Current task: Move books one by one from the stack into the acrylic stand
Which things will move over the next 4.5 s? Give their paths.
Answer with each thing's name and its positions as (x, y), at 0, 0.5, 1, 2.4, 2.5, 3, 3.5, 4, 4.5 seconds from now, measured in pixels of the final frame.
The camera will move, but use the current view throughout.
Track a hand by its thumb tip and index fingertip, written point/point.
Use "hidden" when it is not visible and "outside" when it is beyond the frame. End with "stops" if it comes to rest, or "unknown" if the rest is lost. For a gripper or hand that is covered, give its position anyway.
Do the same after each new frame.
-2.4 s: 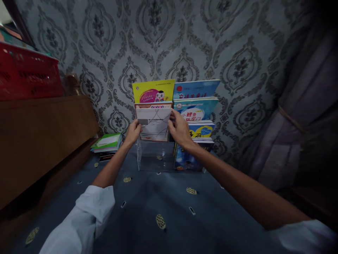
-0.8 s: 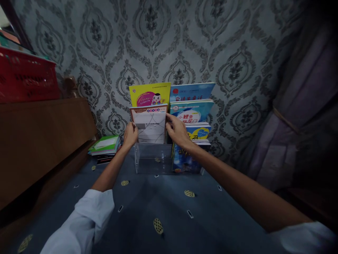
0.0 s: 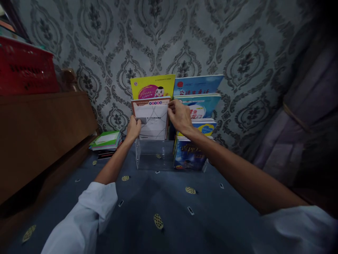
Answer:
green picture puzzle book: (106, 139) (106, 139) (106, 139) (107, 139) (107, 140) (105, 170) (121, 211) (149, 215) (152, 213)
left hand: (138, 120)/(138, 119) (138, 121)/(139, 120) (139, 122)/(138, 119) (110, 148)/(112, 144) (109, 147)/(111, 145) (111, 180)/(114, 180) outside/(130, 243) (109, 231)/(129, 232) (113, 228)/(134, 220)
right hand: (168, 108)/(164, 104) (168, 115)/(165, 112) (167, 112)/(166, 110) (145, 190)/(141, 187) (146, 189)/(141, 187) (146, 187)/(141, 186) (140, 204)/(130, 203) (129, 216)/(126, 199) (165, 200)/(163, 184)

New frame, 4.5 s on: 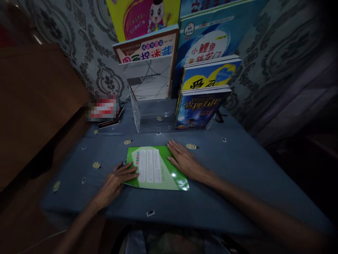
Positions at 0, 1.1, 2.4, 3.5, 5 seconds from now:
green picture puzzle book: (155, 167) (157, 158) (158, 161) (164, 163) (159, 163)
left hand: (123, 180)/(140, 173) (145, 154)/(144, 144) (128, 185)/(137, 177) (190, 192)/(197, 182) (148, 150)/(149, 142)
right hand: (167, 156)/(165, 144) (169, 153)/(164, 144) (170, 154)/(166, 145) (171, 153)/(166, 144) (155, 156)/(157, 143)

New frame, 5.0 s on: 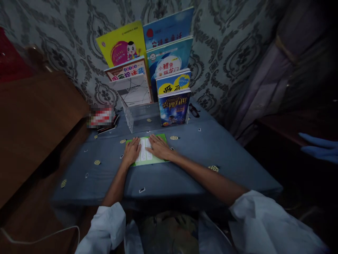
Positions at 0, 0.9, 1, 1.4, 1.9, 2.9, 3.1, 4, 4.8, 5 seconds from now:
left hand: (140, 144)/(141, 139) (138, 144)/(133, 139) (138, 144)/(133, 140) (141, 146)/(141, 142) (142, 147)/(143, 142) (139, 152)/(135, 151) (139, 147)/(137, 146) (156, 139)/(160, 133) stops
right hand: (146, 148)/(147, 138) (157, 147)/(158, 138) (156, 147)/(157, 139) (152, 159)/(148, 147) (151, 166)/(145, 154) (163, 145)/(159, 146) (161, 145)/(160, 147) (160, 147)/(158, 144) (162, 143)/(157, 142) (161, 144)/(156, 142)

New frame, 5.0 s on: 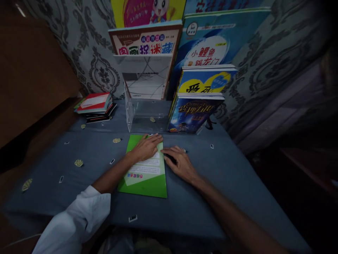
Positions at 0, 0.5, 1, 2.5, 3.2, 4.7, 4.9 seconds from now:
green picture puzzle book: (145, 163) (144, 163) (144, 163) (141, 164) (139, 167) (145, 163) (146, 160)
left hand: (156, 147)/(163, 139) (156, 153)/(166, 147) (160, 191)/(168, 179) (157, 201)/(164, 193) (157, 205)/(167, 193) (164, 176)/(168, 162) (163, 160)/(166, 148)
right hand: (165, 156)/(158, 151) (170, 154)/(163, 141) (168, 155)/(160, 145) (119, 187)/(107, 190) (141, 188)/(132, 183) (173, 159)/(166, 153) (170, 162)/(162, 155)

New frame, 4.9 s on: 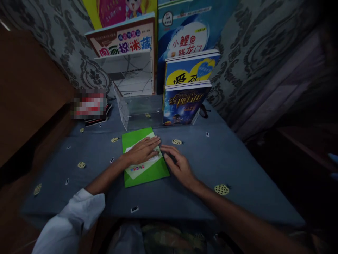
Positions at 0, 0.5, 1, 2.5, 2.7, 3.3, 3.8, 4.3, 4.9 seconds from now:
green picture puzzle book: (143, 155) (142, 156) (140, 160) (142, 139) (141, 146) (146, 162) (146, 163) (147, 162) (146, 159)
left hand: (159, 154)/(162, 142) (148, 140)/(151, 132) (132, 147)/(135, 138) (109, 142)/(124, 138) unknown
right hand: (164, 155)/(157, 149) (158, 167)/(151, 159) (155, 181)/(149, 164) (161, 145)/(160, 148) (158, 149)/(163, 155) (164, 154)/(161, 152) (164, 153)/(160, 151) (163, 153)/(159, 148) (164, 163)/(157, 154)

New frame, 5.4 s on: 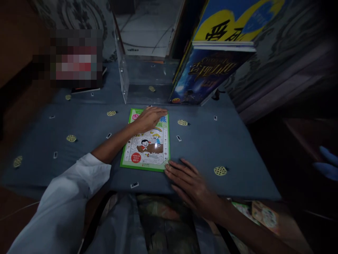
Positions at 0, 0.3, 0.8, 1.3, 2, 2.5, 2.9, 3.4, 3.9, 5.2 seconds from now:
left hand: (160, 118)/(169, 115) (143, 110)/(152, 110) (125, 113)/(134, 105) (125, 114)/(134, 107) (130, 115)/(135, 110) (139, 126)/(139, 113) (153, 132)/(153, 112) (163, 132)/(172, 119) (161, 152)/(175, 140) (144, 177)/(149, 149)
right hand: (173, 185)/(161, 172) (175, 178)/(161, 169) (137, 125)/(129, 119) (131, 138)/(123, 132) (131, 175)/(121, 167) (150, 166)/(139, 152) (149, 169)/(140, 153) (148, 170)/(140, 154) (147, 170)/(141, 153) (159, 171)/(155, 148)

